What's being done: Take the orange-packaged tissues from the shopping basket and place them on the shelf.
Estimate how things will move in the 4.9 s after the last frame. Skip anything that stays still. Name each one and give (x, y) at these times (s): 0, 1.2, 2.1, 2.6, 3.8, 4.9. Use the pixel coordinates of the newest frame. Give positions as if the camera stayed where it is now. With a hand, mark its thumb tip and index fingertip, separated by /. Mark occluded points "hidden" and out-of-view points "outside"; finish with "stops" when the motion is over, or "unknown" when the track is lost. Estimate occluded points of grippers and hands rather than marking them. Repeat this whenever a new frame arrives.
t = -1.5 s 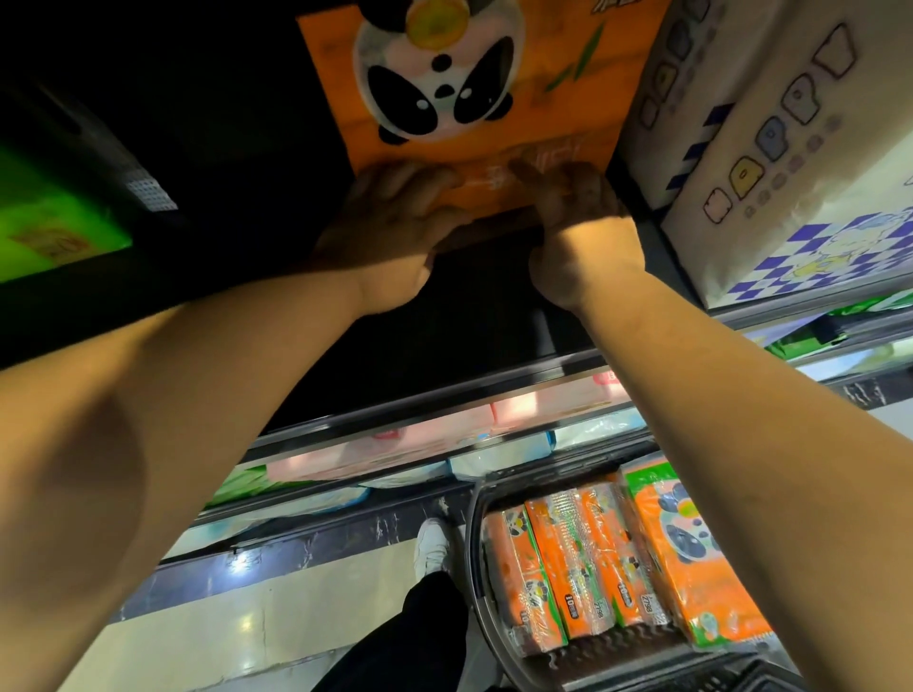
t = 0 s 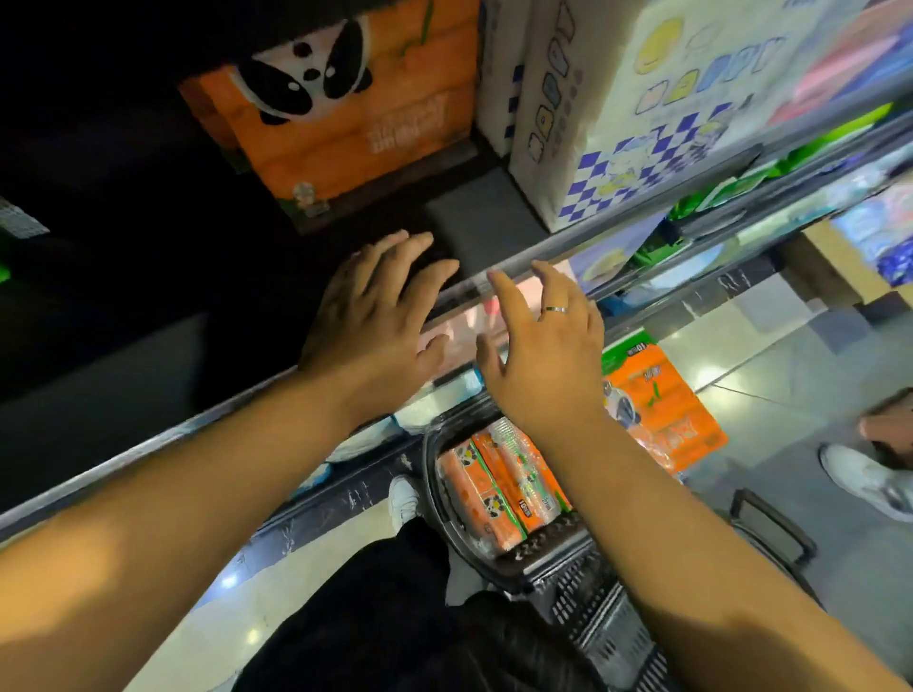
orange panda tissue pack: (656, 407) (654, 406) (620, 422) (572, 450) (561, 528) (400, 391)
left hand: (440, 329)/(440, 258) (597, 446)/(589, 404) (585, 439)/(557, 402) (536, 455)/(503, 407) (496, 543)/(440, 461) (343, 428)/(146, 322)
right hand: (485, 335)/(500, 270) (639, 456)/(658, 422) (617, 443)/(673, 418) (557, 489)/(623, 465) (572, 567)/(654, 483) (492, 408)/(603, 199)

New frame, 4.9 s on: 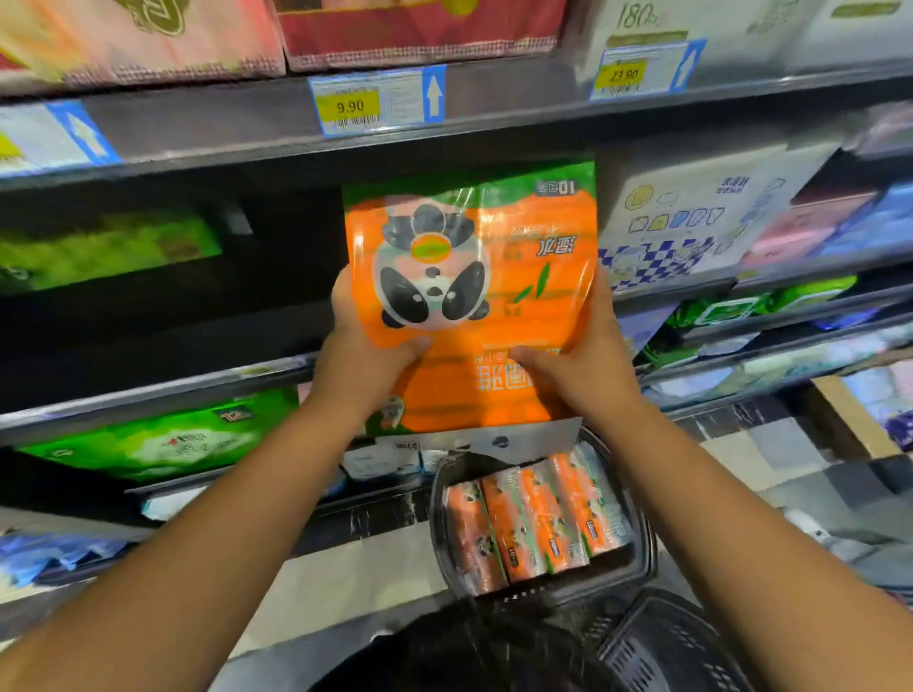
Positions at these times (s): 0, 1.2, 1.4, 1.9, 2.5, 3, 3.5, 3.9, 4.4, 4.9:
orange panda tissue pack: (474, 300) (479, 231) (480, 230) (485, 216) (484, 220) (495, 213) (493, 216) (493, 216) (493, 216) hidden
left hand: (433, 331)/(363, 256) (437, 269)/(375, 230) (438, 274)/(382, 247) (441, 247)/(391, 219) (432, 260)/(391, 241) (441, 257)/(415, 248) (455, 307)/(426, 253) (510, 396)/(513, 340) (511, 464)/(543, 430) (460, 513)/(489, 497)
right hand: (511, 340)/(589, 256) (508, 259)/(564, 212) (500, 276)/(549, 242) (505, 255)/(539, 242) (481, 297)/(492, 266) (486, 279)/(501, 252) (496, 307)/(506, 271) (547, 401)/(558, 367) (540, 509)/(568, 492) (480, 554)/(505, 541)

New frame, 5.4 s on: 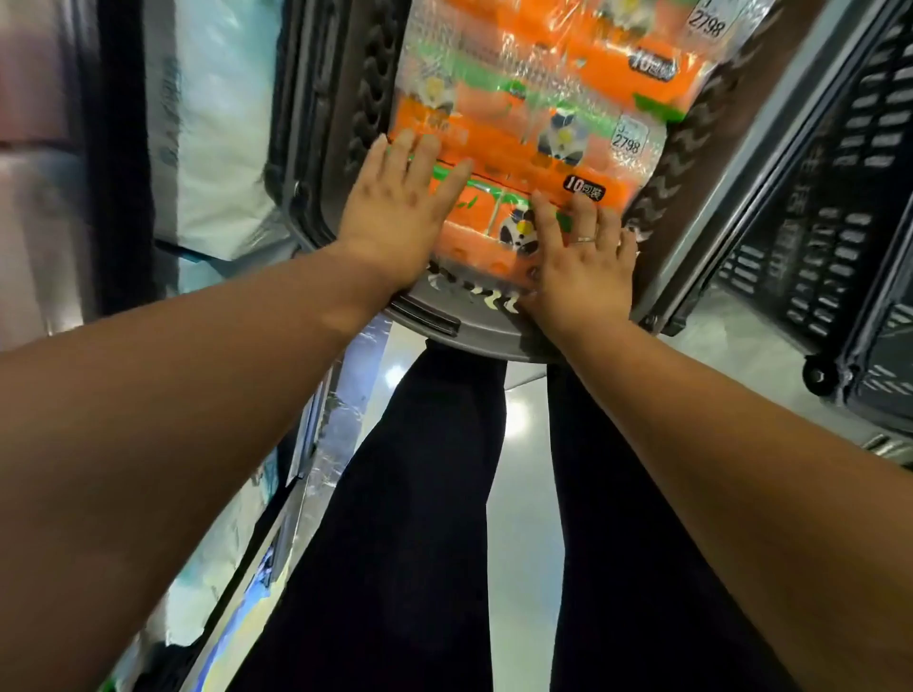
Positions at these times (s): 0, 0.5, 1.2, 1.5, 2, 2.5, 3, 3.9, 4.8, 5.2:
orange panda tissue pack: (488, 231) (489, 227) (495, 224) (496, 218) (479, 232) (486, 249) (499, 281) hidden hidden hidden
left hand: (430, 232)/(464, 145) (414, 234)/(453, 159) (414, 220)/(451, 148) (407, 217)/(453, 130) (412, 262)/(418, 175) (427, 277)/(431, 172) (394, 319)/(409, 182) unknown
right hand: (528, 273)/(544, 185) (546, 270)/(562, 202) (554, 260)/(560, 196) (557, 257)/(569, 185) (555, 274)/(563, 212) (557, 290)/(573, 232) (594, 347)/(612, 231) unknown

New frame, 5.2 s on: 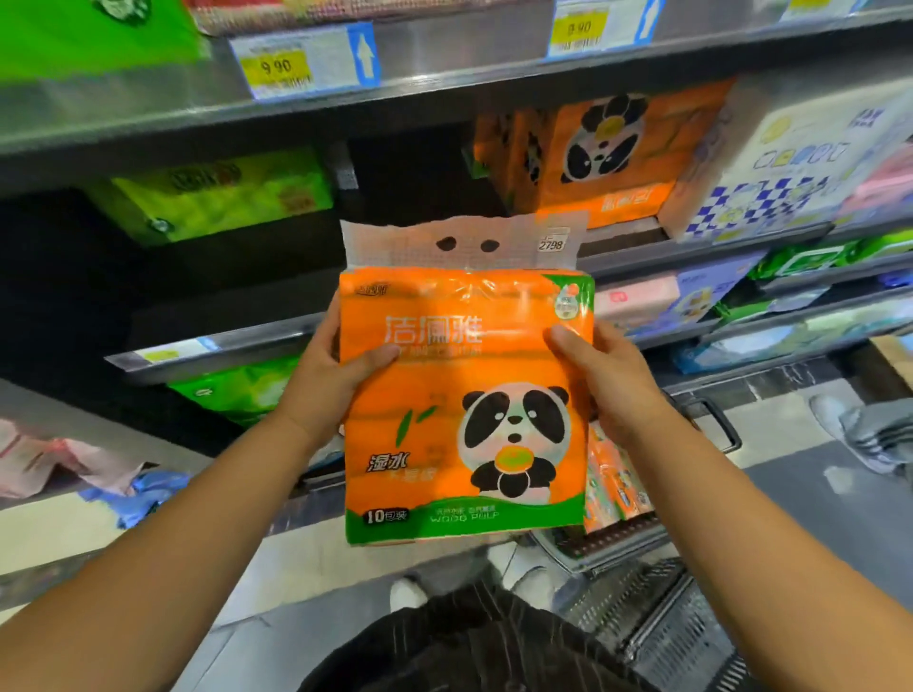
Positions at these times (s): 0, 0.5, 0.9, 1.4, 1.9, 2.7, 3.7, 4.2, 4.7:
orange panda tissue pack: (465, 399) (422, 356) (435, 297) (444, 235) (429, 221) (411, 191) (387, 124) (388, 99) (395, 103)
left hand: (393, 342)/(364, 290) (328, 284)/(310, 263) (375, 277)/(337, 244) (398, 239)/(347, 209) (379, 234)/(322, 202) (377, 254)/(339, 204) (364, 219)/(336, 168) (368, 191)/(335, 160) (375, 199)/(366, 170)
right hand: (549, 330)/(554, 313) (484, 367)/(506, 330) (503, 275)/(520, 257) (496, 219)/(518, 189) (485, 233)/(504, 193) (471, 229)/(489, 195) (453, 197)/(475, 154) (453, 169)/(480, 135) (431, 206)/(422, 163)

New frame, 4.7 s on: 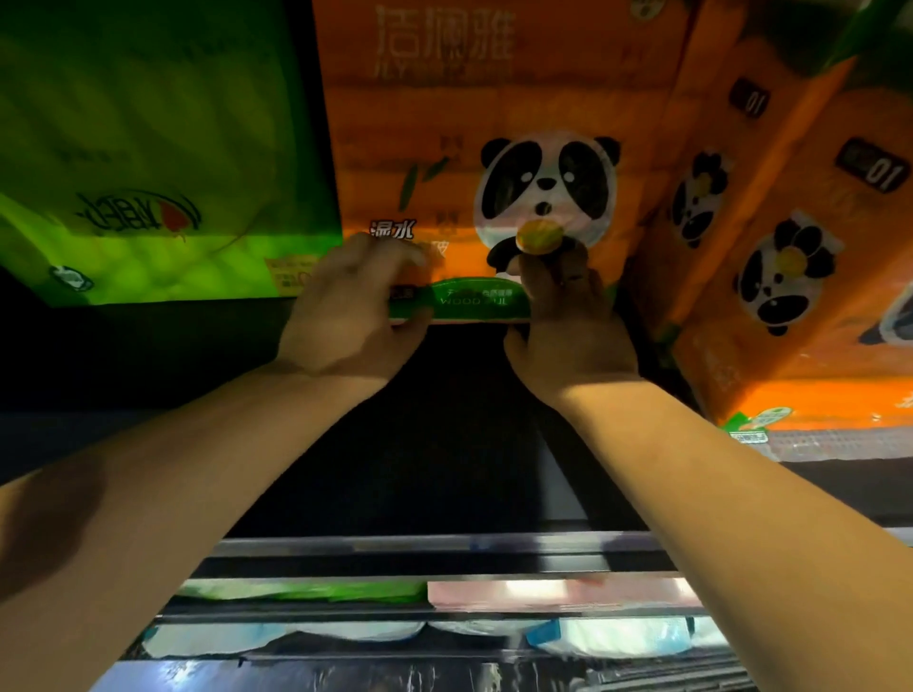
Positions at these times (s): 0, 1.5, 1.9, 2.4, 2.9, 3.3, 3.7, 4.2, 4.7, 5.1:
orange panda tissue pack: (492, 150) (485, 235) stops
left hand: (417, 303)/(413, 250) (415, 359)/(451, 268) outside/(579, 554) outside outside outside outside outside outside outside
right hand: (520, 328)/(519, 253) (516, 377)/(539, 296) outside/(704, 667) outside outside outside outside outside outside outside

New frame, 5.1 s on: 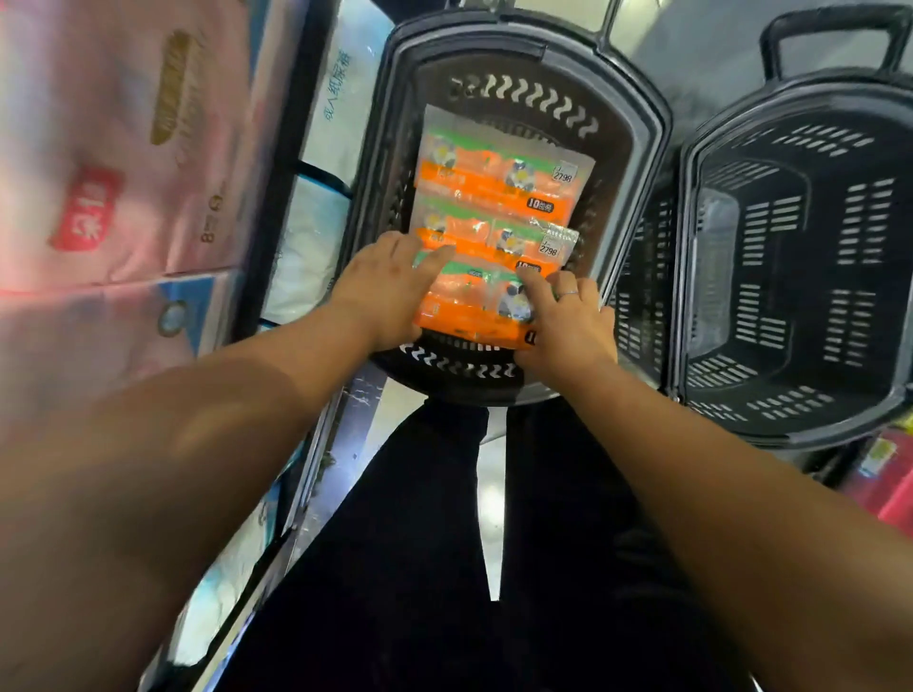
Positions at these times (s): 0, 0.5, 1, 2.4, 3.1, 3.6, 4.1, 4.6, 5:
orange panda tissue pack: (478, 302) (470, 281) (559, 469) hidden hidden hidden hidden hidden hidden
left hand: (419, 324)/(446, 234) (397, 345)/(366, 168) (385, 639)/(186, 284) unknown
right hand: (523, 352)/(526, 262) (563, 376)/(571, 205) (748, 442)/(620, 202) unknown

